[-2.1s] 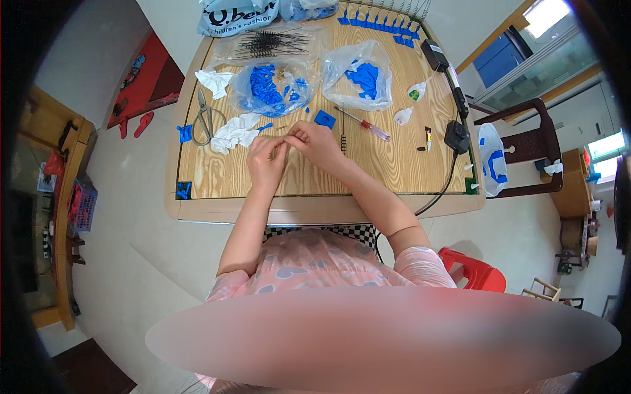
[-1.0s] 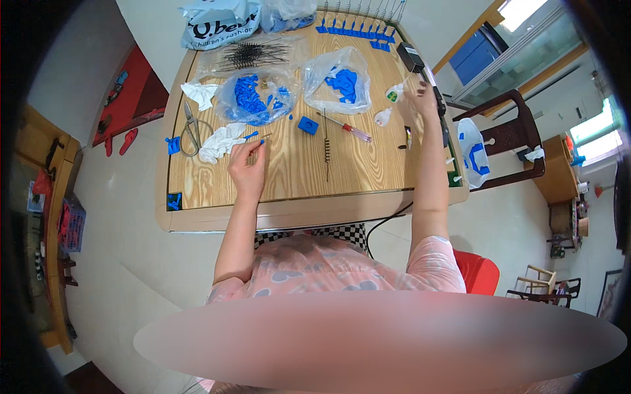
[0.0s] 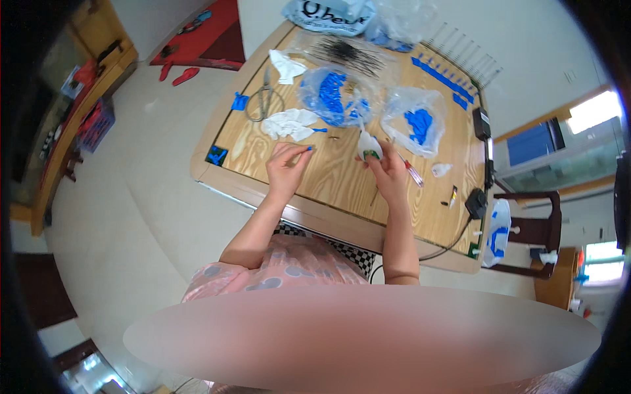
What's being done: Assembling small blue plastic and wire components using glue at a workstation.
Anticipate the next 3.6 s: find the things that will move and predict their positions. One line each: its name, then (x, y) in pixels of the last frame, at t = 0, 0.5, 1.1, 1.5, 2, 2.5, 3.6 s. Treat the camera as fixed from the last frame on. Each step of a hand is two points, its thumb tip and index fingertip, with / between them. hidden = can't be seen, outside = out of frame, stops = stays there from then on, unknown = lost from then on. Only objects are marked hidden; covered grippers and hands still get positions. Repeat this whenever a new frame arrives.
right hand: (366, 157)/(370, 141) (378, 158)/(382, 145) (381, 154)/(379, 143) (376, 160)/(377, 149) (374, 160)/(375, 149) (369, 161)/(373, 149) (366, 157)/(366, 150)

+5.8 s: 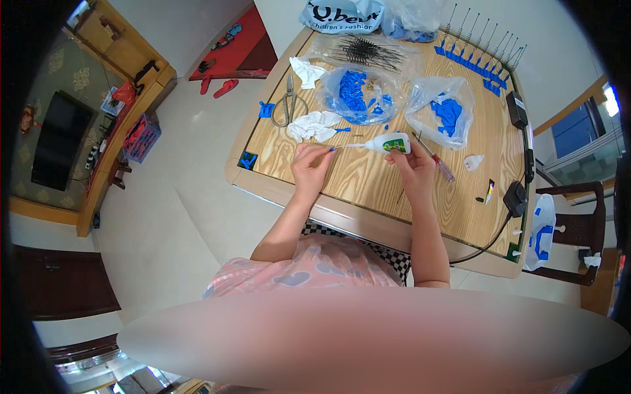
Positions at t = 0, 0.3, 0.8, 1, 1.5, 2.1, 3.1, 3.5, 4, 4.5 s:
small blue plastic cap: (332, 150) (332, 150) (330, 149) (328, 147) (328, 147) (325, 147) (317, 149) stops
white glue bottle with green label: (391, 144) (391, 144) (405, 139) (422, 134) (476, 135) (491, 142) (479, 143) stops
small crumpled white tissue: (307, 72) (307, 72) (307, 72) (307, 72) (307, 72) (307, 72) (301, 71) (291, 120) (299, 132) (301, 132)
left hand: (333, 153)/(330, 150) (332, 153)/(330, 150) (332, 153)/(329, 149) (330, 152)/(327, 148) (330, 152)/(327, 147) (325, 152)/(322, 147) (318, 153)/(315, 150) stops
right hand: (393, 151)/(393, 141) (393, 151)/(394, 141) (404, 147)/(405, 135) (420, 143)/(426, 128) (476, 129)/(479, 118) (485, 140)/(495, 136) (315, 81)/(313, 75) (310, 120)/(307, 115) (315, 146)/(312, 141) (318, 145)/(316, 141)

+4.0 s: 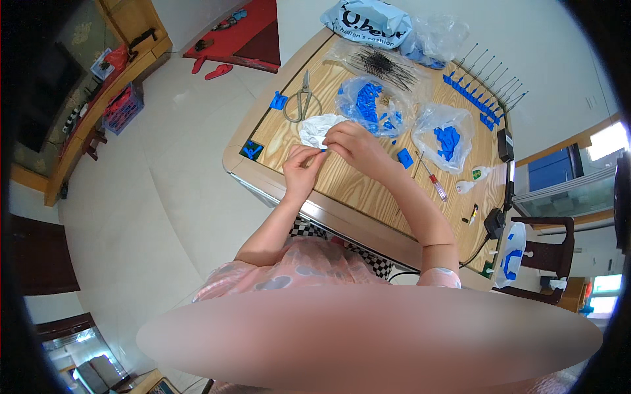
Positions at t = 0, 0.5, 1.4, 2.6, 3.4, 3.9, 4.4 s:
small blue plastic cap: (323, 151) (324, 151) (324, 151) (321, 151) (323, 152) (328, 170) (328, 171)
small crumpled white tissue: (317, 131) (319, 131) (319, 131) (319, 83) stops
black coiled wire antenna: (410, 190) (410, 190) (410, 190) (410, 190) (430, 153) (384, 144) (377, 150)
left hand: (325, 155)/(322, 152) (325, 155)/(322, 151) (325, 156)/(322, 151) (322, 155)/(319, 151) (323, 157)/(321, 153) (328, 174)/(327, 169) (329, 175)/(327, 170)
right hand: (331, 148)/(329, 143) (334, 148)/(333, 144) (336, 151)/(334, 146) (407, 108)/(406, 103) (422, 157)/(419, 150) (351, 161)/(357, 156) (348, 163)/(356, 159)

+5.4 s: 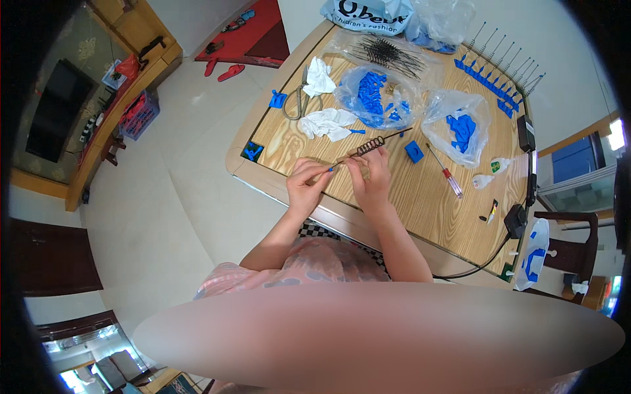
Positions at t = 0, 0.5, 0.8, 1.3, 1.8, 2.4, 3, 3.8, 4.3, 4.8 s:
black coiled wire antenna: (370, 146) (360, 147) (358, 147) (351, 146) (345, 144) (345, 141) (356, 140) (353, 140) stops

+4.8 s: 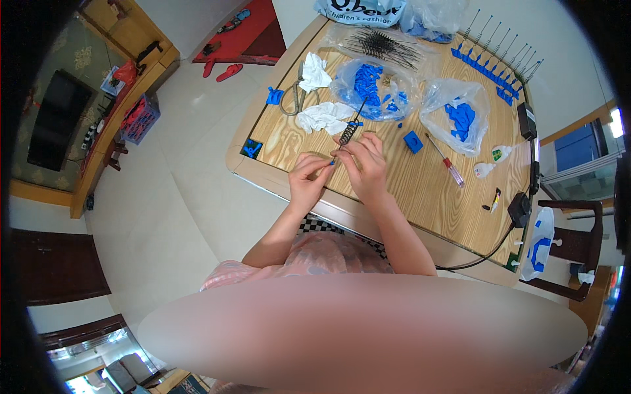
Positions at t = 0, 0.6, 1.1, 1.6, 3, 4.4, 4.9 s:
small blue plastic cap: (332, 163) (332, 163) (332, 163) (332, 162) (314, 144) (304, 132) (311, 138)
small crumpled white tissue: (314, 73) (314, 73) (314, 73) (314, 73) (314, 73) (296, 116) (322, 78)
black coiled wire antenna: (348, 133) (347, 131) (347, 130) (344, 129) (345, 84) (283, 97) (325, 75)
left hand: (332, 168)/(331, 162) (331, 168)/(331, 162) (332, 168)/(331, 162) (331, 167)/(331, 162) (314, 149)/(313, 144) (306, 136)/(302, 132) (313, 145)/(310, 140)

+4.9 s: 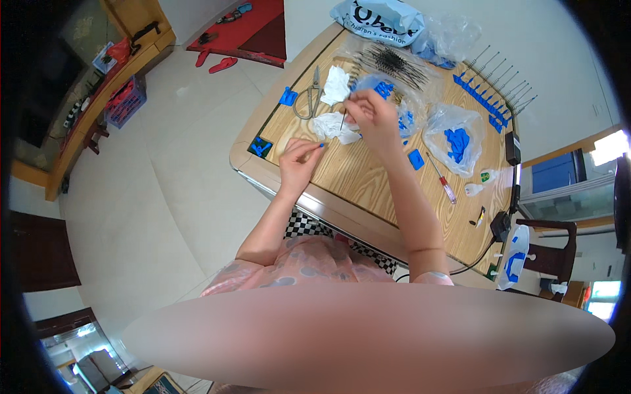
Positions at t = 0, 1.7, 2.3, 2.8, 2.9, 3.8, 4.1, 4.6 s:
small blue plastic cap: (321, 145) (346, 175) (346, 174) (345, 174) (345, 174) (365, 166) stops
black coiled wire antenna: (352, 87) (382, 157) (376, 155) (374, 156) (373, 155) (369, 142) stops
left hand: (322, 151)/(321, 146) (346, 180)/(348, 173) (345, 179)/(348, 172) (344, 179)/(347, 173) (344, 179)/(346, 173) (330, 113)/(331, 104) (330, 98)/(332, 86) (334, 87)/(331, 81)
right hand: (345, 106)/(346, 103) (367, 170)/(368, 165) (363, 171)/(367, 166) (362, 172)/(366, 167) (362, 172)/(367, 167) (367, 159)/(370, 155) stops

